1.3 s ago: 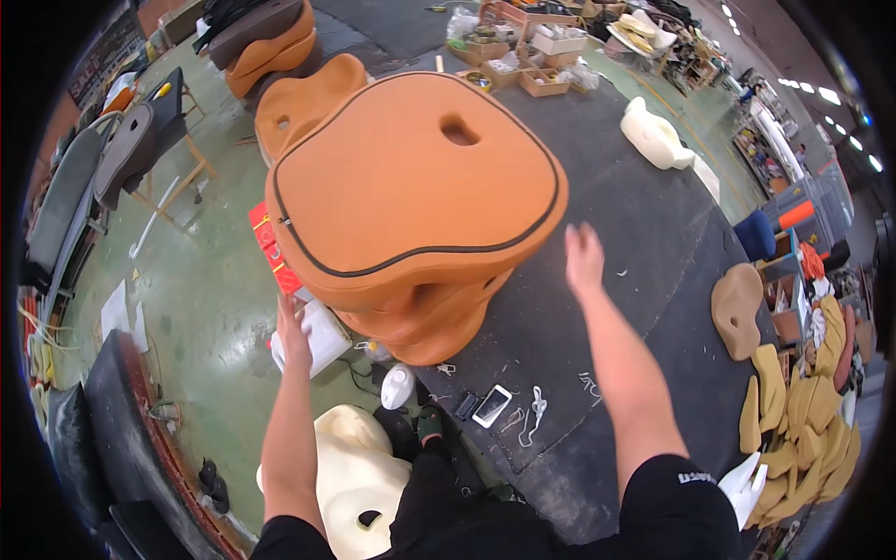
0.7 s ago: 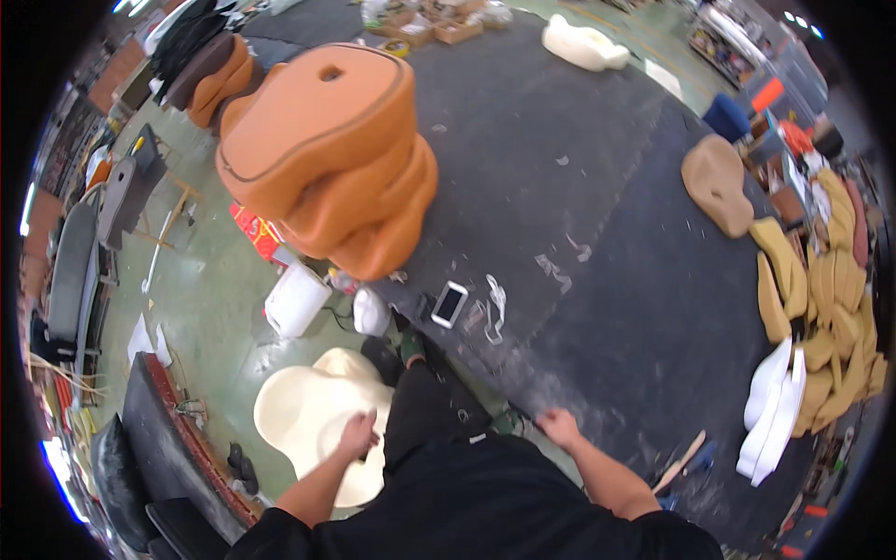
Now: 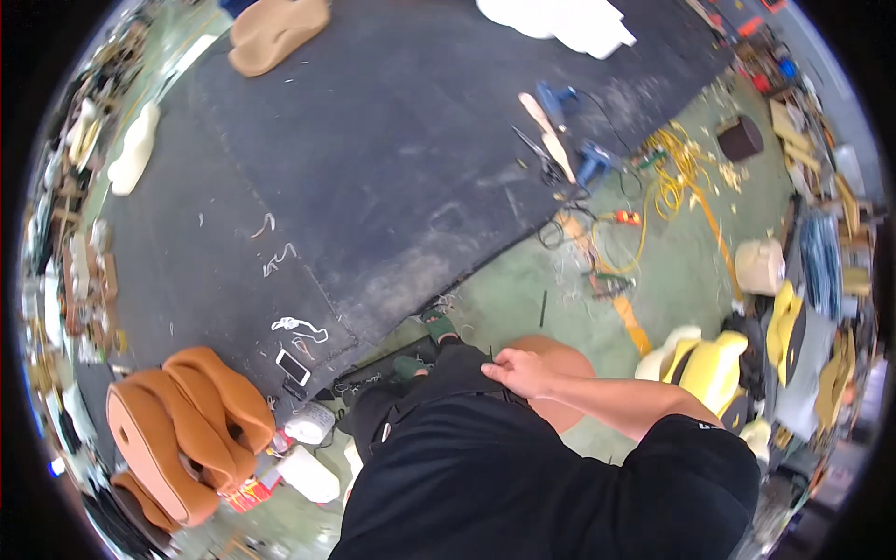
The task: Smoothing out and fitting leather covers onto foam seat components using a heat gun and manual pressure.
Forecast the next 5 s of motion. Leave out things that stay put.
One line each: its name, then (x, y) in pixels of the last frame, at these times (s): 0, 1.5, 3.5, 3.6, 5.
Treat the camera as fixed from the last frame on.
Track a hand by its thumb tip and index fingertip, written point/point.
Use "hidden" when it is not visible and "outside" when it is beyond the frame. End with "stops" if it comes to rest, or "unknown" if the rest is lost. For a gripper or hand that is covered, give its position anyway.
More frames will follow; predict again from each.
left hand: (284, 457)/(287, 468) (510, 423)/(525, 447) unknown
right hand: (486, 368)/(498, 368) (615, 257)/(617, 256) (564, 396)/(563, 397) (586, 366)/(586, 369) (481, 269)/(483, 254)

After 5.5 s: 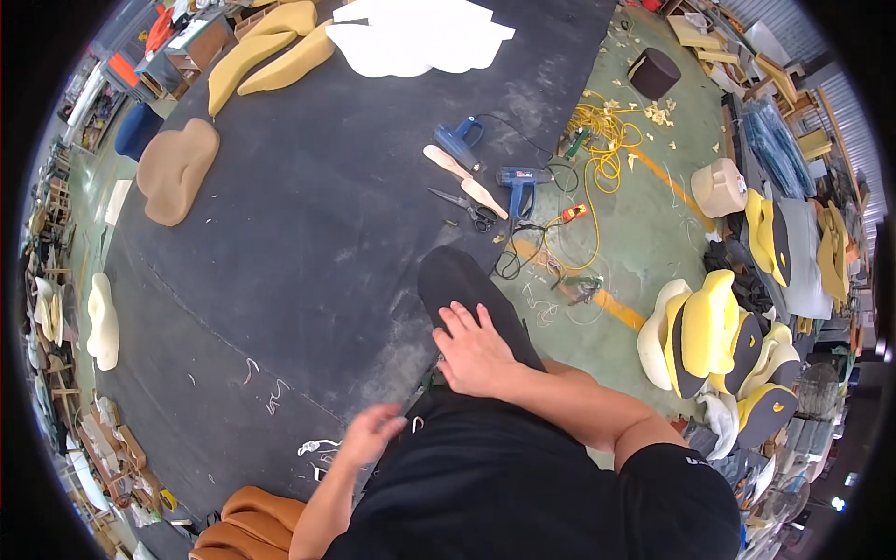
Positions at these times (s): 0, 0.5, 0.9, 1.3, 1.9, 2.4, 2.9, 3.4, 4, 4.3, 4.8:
clear plastic bottle with red label: (350, 539) (350, 539) (350, 539) (350, 539) (350, 539) (350, 539) (350, 539) (350, 539) (350, 539) (350, 539) (361, 554)
yellow bottle cap: hidden hidden hidden hidden hidden hidden hidden (343, 548) (343, 548) (343, 548) outside
left hand: (398, 424)/(394, 409) (425, 434)/(418, 429) (451, 495)/(449, 489) (501, 495)/(502, 496) (451, 487)/(453, 486) (490, 487)/(504, 483) (461, 487)/(470, 484) (575, 452)/(576, 445) (532, 467)/(536, 464) (506, 443)/(508, 436) (488, 451)/(493, 440)
right hand: (443, 364)/(438, 329) (445, 341)/(436, 315) (423, 382)/(409, 360) (329, 351)/(305, 325) unknown

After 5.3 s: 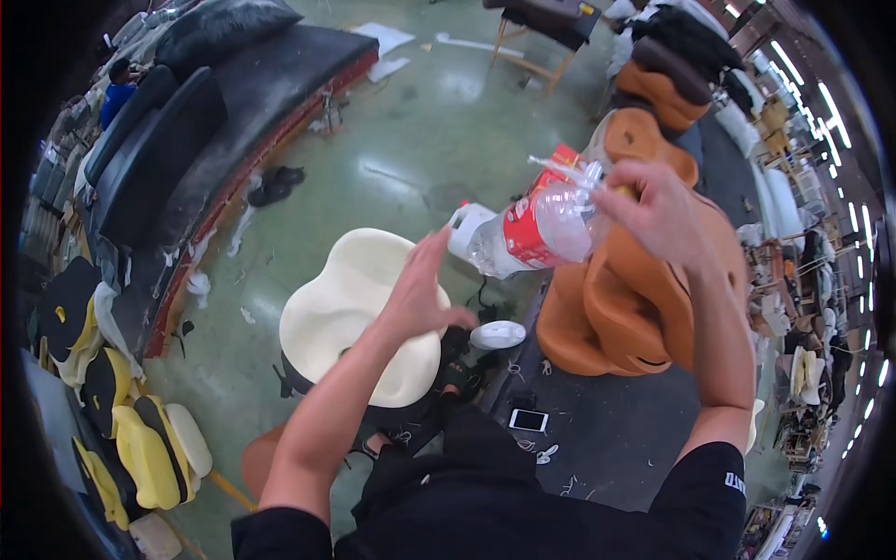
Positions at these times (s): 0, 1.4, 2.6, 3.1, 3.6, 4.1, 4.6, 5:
clear plastic bottle with red label: (536, 230) (397, 376) (404, 350) (343, 498) (308, 521) (314, 415) (309, 381) outside
yellow bottle cap: (623, 192) hidden hidden hidden hidden hidden hidden (610, 407)
left hand: (467, 324)/(442, 236) (422, 359)/(434, 349) (456, 406)/(409, 203) (394, 494)/(387, 281) (379, 485)/(303, 317) (358, 483)/(276, 352) (343, 452)/(266, 355) unknown
right hand: (601, 198)/(608, 202) (440, 185)/(479, 215) unknown

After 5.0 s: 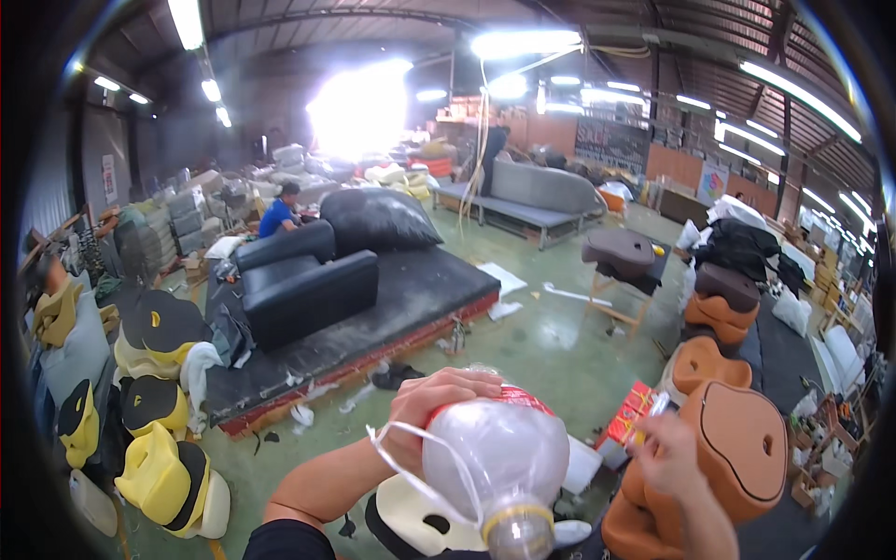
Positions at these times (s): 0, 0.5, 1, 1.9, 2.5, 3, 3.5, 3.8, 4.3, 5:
clear plastic bottle with red label: (497, 455) (512, 423) (544, 409) (568, 390) (551, 354) (564, 352) (571, 359) (576, 364) (502, 363) (470, 507)
yellow bottle cap: (637, 438) hidden hidden hidden hidden hidden hidden hidden (563, 520) (556, 509)
left hand: (488, 466)/(480, 396) (504, 426)/(497, 353) (526, 407)/(533, 322) (543, 383)/(559, 288) (530, 354)/(526, 243) (540, 342)/(547, 233) unknown
right hand: (634, 448)/(636, 428) (588, 511)/(588, 508) (577, 513)/(576, 508) (566, 513)/(566, 506) (553, 508)/(552, 500) (550, 508)/(550, 498) (552, 518)/(553, 505) (551, 517)/(551, 506) (546, 529)/(553, 515) (547, 518)/(555, 506)

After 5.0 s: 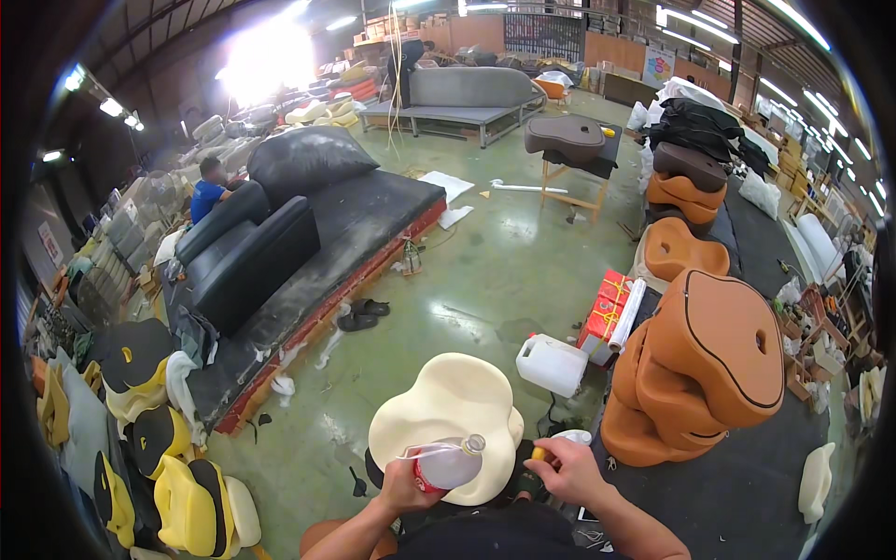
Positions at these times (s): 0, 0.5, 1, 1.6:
clear plastic bottle with red label: (445, 465) (451, 471) (457, 481) (495, 471)
yellow bottle cap: (539, 454) (507, 457) (508, 464) (545, 463)
left hand: (451, 487)/(442, 456) (454, 492)/(442, 458) (454, 499)/(451, 468) (485, 489)/(488, 459)
right hand: (530, 466)/(537, 450) (504, 471)/(504, 446) (516, 481)/(500, 466) (547, 481)/(560, 464)

